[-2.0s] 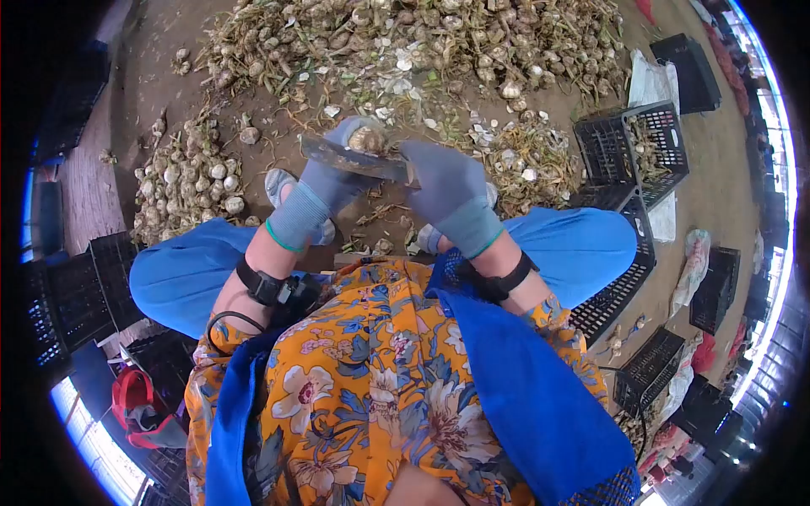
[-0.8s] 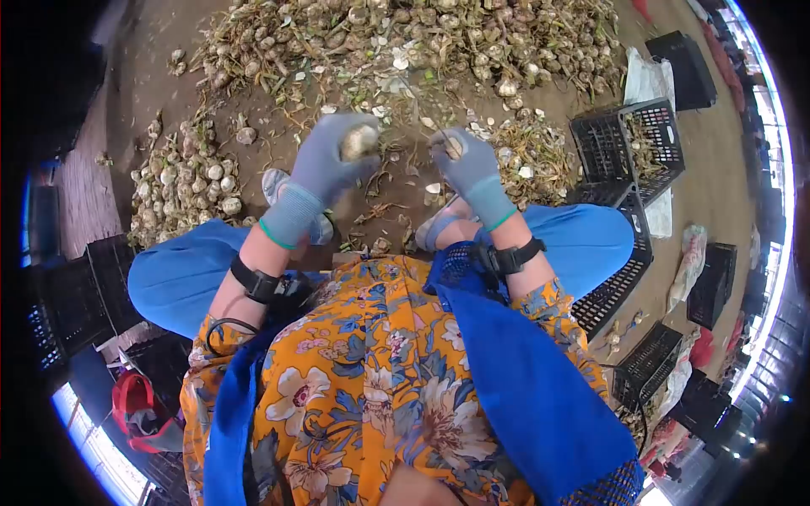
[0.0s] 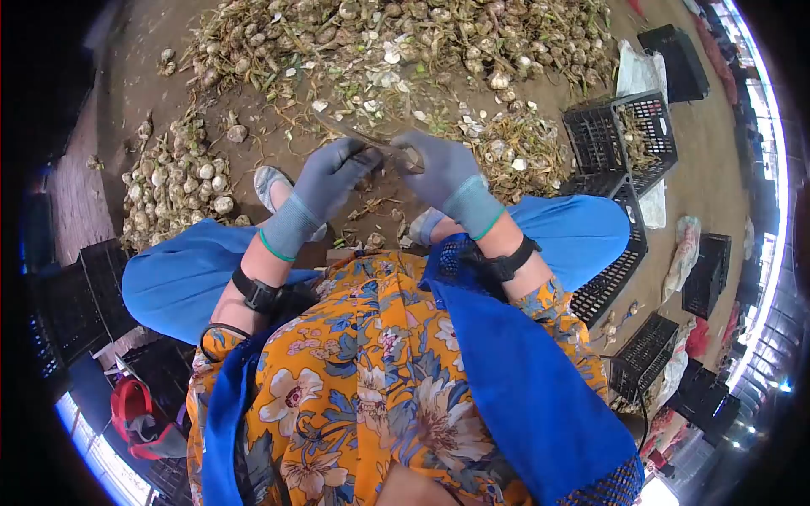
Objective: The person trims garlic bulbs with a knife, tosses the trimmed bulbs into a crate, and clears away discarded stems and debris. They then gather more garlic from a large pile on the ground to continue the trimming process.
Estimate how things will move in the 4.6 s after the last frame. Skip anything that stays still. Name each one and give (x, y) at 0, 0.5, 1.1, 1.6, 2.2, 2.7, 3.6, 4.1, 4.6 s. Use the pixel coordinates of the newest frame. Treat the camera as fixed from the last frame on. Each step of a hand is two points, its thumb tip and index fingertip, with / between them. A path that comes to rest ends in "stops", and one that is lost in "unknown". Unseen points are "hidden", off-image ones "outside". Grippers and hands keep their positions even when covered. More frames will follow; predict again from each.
knife with wooden handle: (367, 139) (442, 112) (490, 94) (523, 80) (561, 70) (583, 75) (541, 79) (630, 94) (627, 87)
white garlic bulb: (364, 157) (179, 155) hidden hidden hidden hidden hidden hidden hidden
garlic stem and peel scraps: (373, 89) (373, 89) (373, 89) (364, 35) (439, 90) (469, 89) (588, 91) (495, 110) (495, 106)
left hand: (372, 158)/(375, 164) (188, 147)/(196, 143) (281, 76)/(266, 66) (350, 80)/(337, 60) (356, 117)/(342, 97) (446, 89)/(455, 78) (590, 81)/(580, 70) (454, 111)/(447, 88) (435, 163)/(441, 131)
right hand: (397, 163)/(401, 147) (450, 145)/(456, 134) (477, 118)/(478, 113) (494, 99)/(495, 92) (524, 95)/(528, 87) (538, 100)/(543, 90) (562, 116)/(568, 87) (576, 113)/(573, 98) (584, 104)/(575, 93)

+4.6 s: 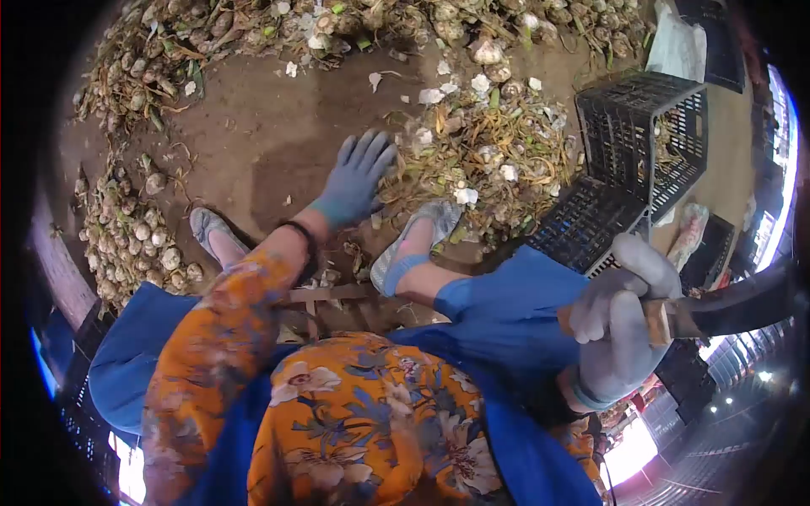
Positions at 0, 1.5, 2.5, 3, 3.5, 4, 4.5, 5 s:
knife with wooden handle: (715, 312) hidden hidden (116, 62) (161, 36) (120, 156) (105, 107) (161, 57)
bunch of untrimmed garlic: (139, 63) (139, 63) (160, 59) (199, 69) (264, 73) (240, 134) stops

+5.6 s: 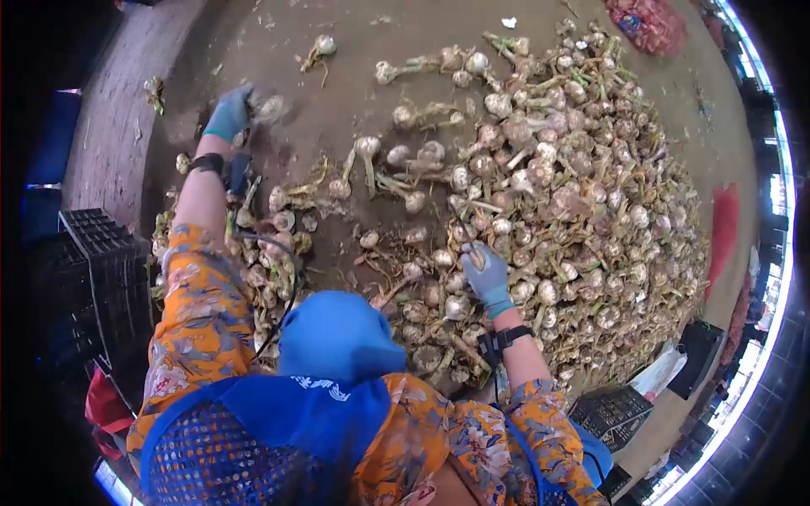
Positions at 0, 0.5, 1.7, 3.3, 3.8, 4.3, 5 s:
knife with wooden handle: (464, 230) (466, 234) (529, 194) hidden hidden hidden hidden
garlic bulb with dry skin: (268, 109) (215, 114) stops
left hand: (246, 82)/(254, 85) (365, 51)/(370, 26) (468, 162)/(474, 148) (498, 474)/(522, 390) unknown
right hand: (464, 258)/(470, 247) (463, 257)/(466, 248) (507, 221)/(508, 212) (567, 470)/(563, 455) outside outside unknown

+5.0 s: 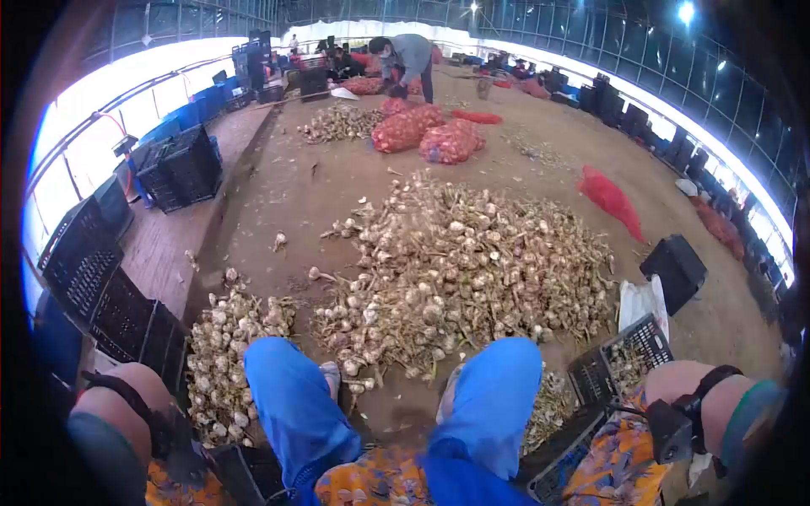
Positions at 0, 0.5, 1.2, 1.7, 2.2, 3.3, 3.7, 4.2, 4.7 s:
knife with wooden handle: hidden hidden hidden hidden hidden (415, 266) (437, 291) (455, 283) (470, 346)
left hand: (194, 322)/(208, 255) (200, 279)/(215, 231) (238, 241)/(253, 210) (277, 210)/(287, 193) (304, 200)/(309, 190) (360, 286)/(357, 285) (346, 280)/(348, 278) (356, 316)/(355, 308) (353, 314)/(350, 307)
right hand: (770, 317)/(764, 303) (760, 318)/(753, 307) (717, 283)/(711, 280) (661, 220)/(658, 224) (475, 259)/(483, 265) (411, 280)/(408, 281) (429, 295)/(428, 294) (446, 302)/(445, 299) (466, 336)/(477, 326)

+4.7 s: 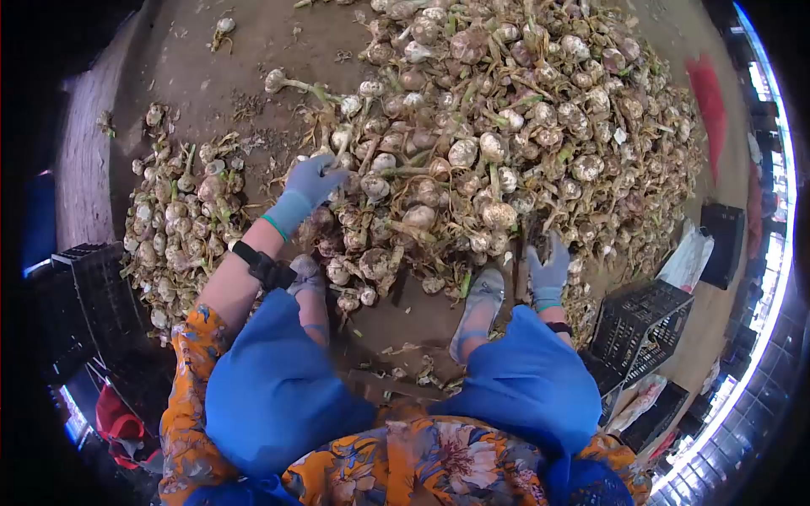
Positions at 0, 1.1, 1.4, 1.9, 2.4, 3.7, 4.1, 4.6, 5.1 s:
bunch of untrimmed garlic: (392, 221) (392, 221) (392, 221) (392, 221) (392, 221) (392, 221) (424, 239) (399, 241) (380, 243)
dry garlic stalk: hidden hidden (267, 173) (392, 176) (480, 216) hidden hidden hidden hidden
left hand: (342, 181)/(336, 159) (314, 210)/(314, 189) (278, 204)/(293, 174) (379, 208)/(378, 177) (438, 217)/(426, 147) (415, 249)/(447, 203) (379, 270)/(409, 235) (328, 228)/(306, 187) (337, 241)/(306, 213)
right hand: (528, 248)/(547, 234) (440, 173)/(432, 170) (430, 168)/(428, 152) (403, 191)/(370, 196) (457, 230)/(437, 209) (682, 292)/(690, 283) (480, 245)/(508, 192) (493, 288)/(489, 256) (389, 340)/(362, 328)

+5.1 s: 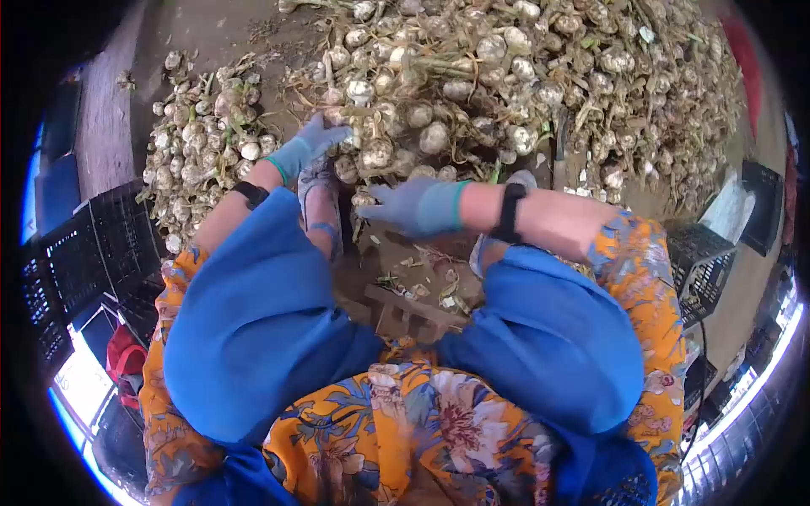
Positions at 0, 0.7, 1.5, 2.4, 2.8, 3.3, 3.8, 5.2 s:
bunch of untrimmed garlic: (399, 139) (401, 155) (407, 190) (414, 184) stops
left hand: (350, 132)/(320, 113) (341, 134)/(329, 124) (369, 167)/(390, 138) (314, 100)/(324, 91) (385, 115)/(410, 75) (333, 115)/(334, 88) (437, 125)/(457, 74) (407, 414)/(441, 301)
right hand: (399, 227)/(370, 214) (408, 227)/(403, 218) (440, 192)/(427, 178) (464, 122)/(454, 125) (396, 103)/(396, 112) (514, 89)/(484, 86) (540, 134)/(525, 118) (584, 184)/(582, 178)

